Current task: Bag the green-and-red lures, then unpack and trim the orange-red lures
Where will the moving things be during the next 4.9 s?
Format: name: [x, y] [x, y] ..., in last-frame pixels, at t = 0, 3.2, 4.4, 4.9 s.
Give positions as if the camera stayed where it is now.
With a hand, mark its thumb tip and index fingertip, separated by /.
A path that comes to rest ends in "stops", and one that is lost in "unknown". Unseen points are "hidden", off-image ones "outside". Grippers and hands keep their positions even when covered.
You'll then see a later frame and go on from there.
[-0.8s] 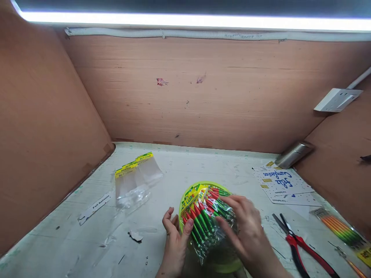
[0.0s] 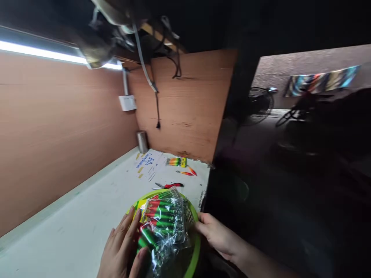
red-and-black pliers: [169, 186] [169, 186] [176, 195] [175, 193]
left hand: [136, 248]/[138, 217] [150, 230]/[140, 210] [142, 194]/[137, 186] [155, 171]/[152, 165]
right hand: [184, 225]/[185, 225] [199, 174]/[201, 177] [182, 206]/[181, 204] unknown

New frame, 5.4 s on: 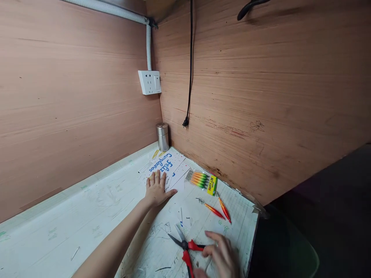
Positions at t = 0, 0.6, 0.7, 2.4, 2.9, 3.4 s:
pack of orange-green lures with yellow header: [202, 181] [197, 175] [198, 173] [201, 179] [201, 179] hidden
left hand: [176, 189]/[164, 174] [178, 189]/[165, 174] [178, 189]/[165, 174] [115, 198]/[102, 188] outside unknown
right hand: [200, 256]/[204, 258] [204, 182]/[199, 181] [204, 177]/[200, 177] unknown

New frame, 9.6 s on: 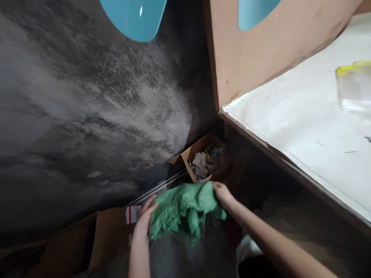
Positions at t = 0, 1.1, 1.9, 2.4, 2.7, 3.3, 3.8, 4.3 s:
green woven sack: [185, 208] [185, 201] [190, 217] [160, 238] hidden hidden hidden hidden
right hand: [201, 188]/[202, 186] [225, 192]/[213, 179] [234, 194]/[222, 181] unknown

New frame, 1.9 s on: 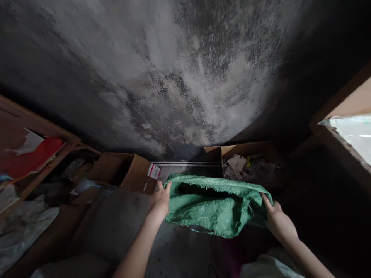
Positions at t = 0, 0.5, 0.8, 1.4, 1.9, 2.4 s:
left hand: [162, 212]/[169, 185] [252, 189]/[258, 174] unknown

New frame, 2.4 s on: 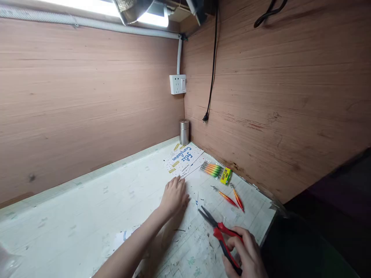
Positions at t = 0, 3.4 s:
red-and-black pliers: [220, 232] [161, 244]
right hand: [226, 253]/[227, 251] outside

